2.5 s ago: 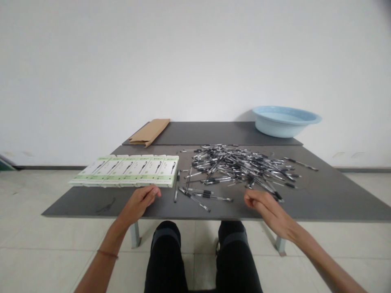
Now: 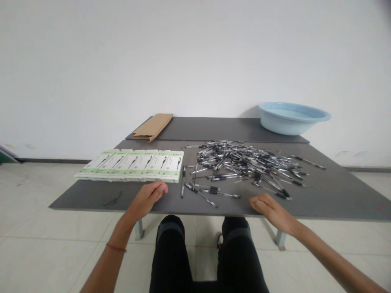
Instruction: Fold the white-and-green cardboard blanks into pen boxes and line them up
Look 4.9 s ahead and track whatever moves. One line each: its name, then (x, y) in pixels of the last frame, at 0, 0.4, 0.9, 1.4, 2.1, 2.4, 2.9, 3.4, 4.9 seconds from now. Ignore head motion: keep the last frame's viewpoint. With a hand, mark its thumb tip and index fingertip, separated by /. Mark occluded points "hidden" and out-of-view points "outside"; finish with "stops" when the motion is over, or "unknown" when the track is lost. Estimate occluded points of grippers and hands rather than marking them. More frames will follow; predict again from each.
clear pen with black grip: (273, 192) (273, 192) (273, 192) (273, 192) (273, 192) (273, 192) (273, 192) (273, 192) (326, 207)
left hand: (165, 186)/(165, 195) (165, 186)/(164, 195) (165, 185)/(164, 194) (165, 186)/(164, 195) (165, 185)/(164, 194) (165, 185)/(164, 194) (166, 185)/(164, 194) (166, 185)/(164, 194) (244, 194)/(240, 196)

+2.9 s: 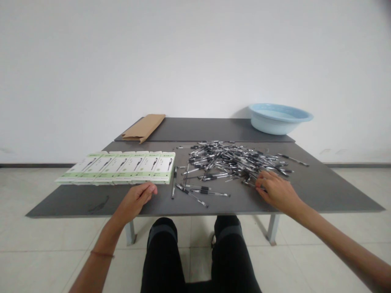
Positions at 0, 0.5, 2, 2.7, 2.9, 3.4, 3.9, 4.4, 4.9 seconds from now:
clear pen with black grip: (254, 187) (254, 187) (309, 203) (245, 190) (245, 189) (245, 185) stops
left hand: (155, 187)/(154, 196) (155, 187)/(154, 196) (233, 193)/(229, 195) (184, 197)/(176, 212) stops
right hand: (258, 186)/(259, 189) (249, 197)/(256, 211) (296, 201)/(294, 203) (243, 188)/(243, 192) (243, 189)/(244, 190) (252, 199)/(259, 208) (254, 201)/(261, 211) stops

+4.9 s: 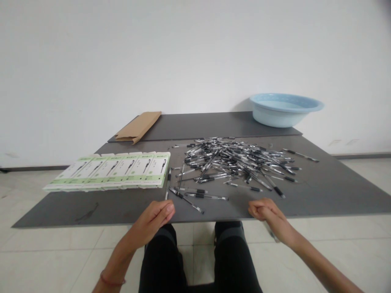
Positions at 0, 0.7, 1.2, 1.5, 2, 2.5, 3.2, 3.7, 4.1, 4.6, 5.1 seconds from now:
right hand: (254, 206)/(263, 220) (253, 208)/(262, 222) (253, 209)/(261, 223) (256, 211)/(252, 213) (261, 210)/(258, 211) (265, 196)/(256, 191) (258, 189)/(252, 183) (258, 190)/(267, 203) (260, 201)/(270, 213) stops

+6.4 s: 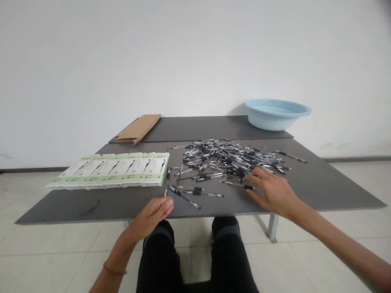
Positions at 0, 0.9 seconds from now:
clear pen with black grip: (239, 185) (269, 189)
left hand: (172, 201)/(164, 217) (218, 192)/(215, 190)
right hand: (248, 190)/(246, 184) (272, 198)/(275, 201)

